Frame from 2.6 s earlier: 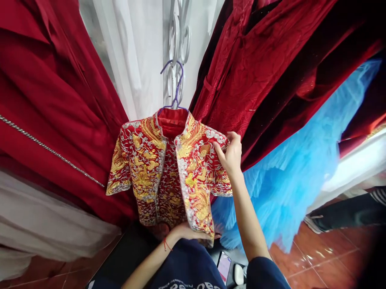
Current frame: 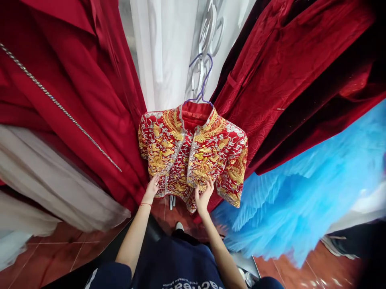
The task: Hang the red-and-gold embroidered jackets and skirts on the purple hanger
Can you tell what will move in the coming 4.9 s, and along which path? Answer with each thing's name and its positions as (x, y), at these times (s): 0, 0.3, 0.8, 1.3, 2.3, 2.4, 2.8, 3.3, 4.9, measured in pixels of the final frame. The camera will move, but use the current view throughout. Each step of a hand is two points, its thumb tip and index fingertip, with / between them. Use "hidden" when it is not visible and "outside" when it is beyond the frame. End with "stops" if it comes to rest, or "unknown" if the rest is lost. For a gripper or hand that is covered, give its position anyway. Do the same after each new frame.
left hand: (157, 174)/(158, 173) (157, 176)/(159, 174) (171, 192)/(173, 190) (156, 186)/(155, 189) (145, 134)/(150, 139) (142, 128)/(143, 130) (150, 121)/(145, 128) (133, 120)/(126, 130) (166, 190)/(165, 188)
right hand: (198, 184)/(203, 178) (192, 186)/(191, 189) (186, 195)/(186, 195) (187, 193)/(193, 196) (250, 148)/(251, 157) (251, 146)/(252, 156) (249, 145)/(248, 151) (253, 140)/(248, 146) (188, 187)/(187, 188)

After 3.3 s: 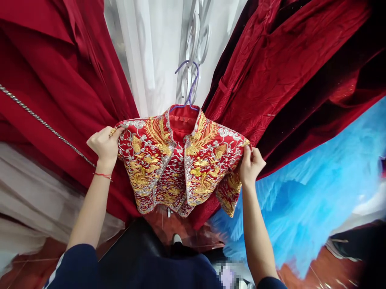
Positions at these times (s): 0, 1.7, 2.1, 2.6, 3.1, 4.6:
left hand: (120, 129)/(112, 140) (160, 200)/(158, 198) (164, 206)/(156, 201) (161, 199)/(146, 195) (160, 184)/(156, 182) (171, 214)/(172, 211)
right hand: (245, 148)/(241, 153) (182, 196)/(182, 197) (173, 207)/(174, 204) (171, 208)/(171, 206) (176, 212)/(176, 210) unknown

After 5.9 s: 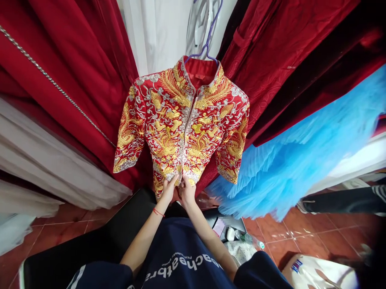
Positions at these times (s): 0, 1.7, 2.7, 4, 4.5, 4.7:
red-and-gold embroidered jacket: (186, 124) (187, 126) (187, 129) (186, 130) (186, 132) (186, 135)
left hand: (178, 176)/(175, 173) (180, 181)/(179, 177) (178, 182)/(175, 179) (177, 182)/(179, 182) (178, 182)/(180, 179) (177, 180)/(177, 178)
right hand: (184, 175)/(184, 180) (183, 179)/(183, 184) (181, 177)/(180, 183) (176, 175)/(176, 182) (186, 145)/(184, 152) (188, 127)/(185, 133)

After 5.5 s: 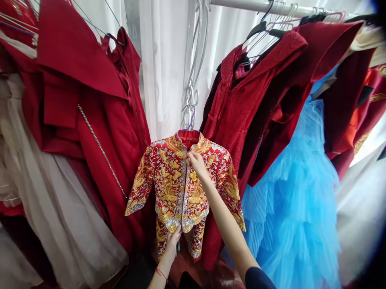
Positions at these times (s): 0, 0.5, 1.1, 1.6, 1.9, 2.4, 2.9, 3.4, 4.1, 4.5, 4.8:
red-and-gold embroidered jacket: (184, 181) (186, 174) (186, 174) (186, 173) (187, 170) (187, 170) (187, 170) (188, 170) stops
right hand: (187, 152)/(186, 158) (227, 154)/(227, 156) (224, 156)/(227, 158) (217, 150)/(219, 149) (218, 145)/(223, 151) (200, 139)/(208, 145) (203, 133)/(205, 141) (192, 147)/(193, 144) (199, 136)/(205, 138) (201, 135)/(204, 132) (200, 134)/(208, 139)

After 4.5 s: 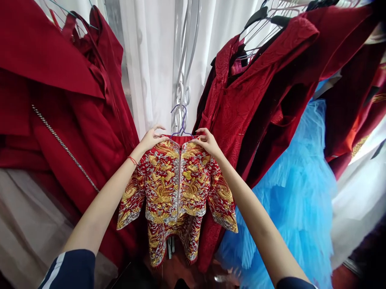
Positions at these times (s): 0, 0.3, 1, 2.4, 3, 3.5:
left hand: (169, 138)/(166, 132) (168, 139)/(164, 137) (167, 139)/(164, 140) (140, 153)/(138, 152) (168, 143)/(163, 138) (145, 160)/(134, 148)
right hand: (192, 140)/(196, 136) (192, 139)/(201, 144) (204, 139)/(202, 142) (216, 152)/(215, 151) (190, 145)/(191, 138) (215, 165)/(222, 156)

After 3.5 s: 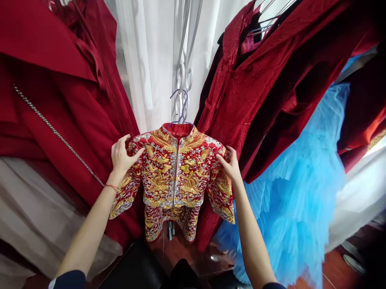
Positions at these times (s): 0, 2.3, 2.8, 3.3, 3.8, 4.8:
red-and-gold embroidered jacket: (176, 167) (179, 167) (181, 170) (179, 169) (178, 168) (176, 180)
red-and-gold embroidered skirt: (172, 218) (172, 218) (173, 234) (174, 221) (170, 217) (170, 217)
left hand: (144, 150)/(133, 137) (154, 207)/(150, 200) (147, 214)/(147, 211) (146, 205)/(143, 196) (150, 199)/(146, 192) (169, 158)/(175, 148)
right hand: (217, 157)/(224, 147) (191, 206)/(194, 202) (203, 211)/(202, 212) unknown

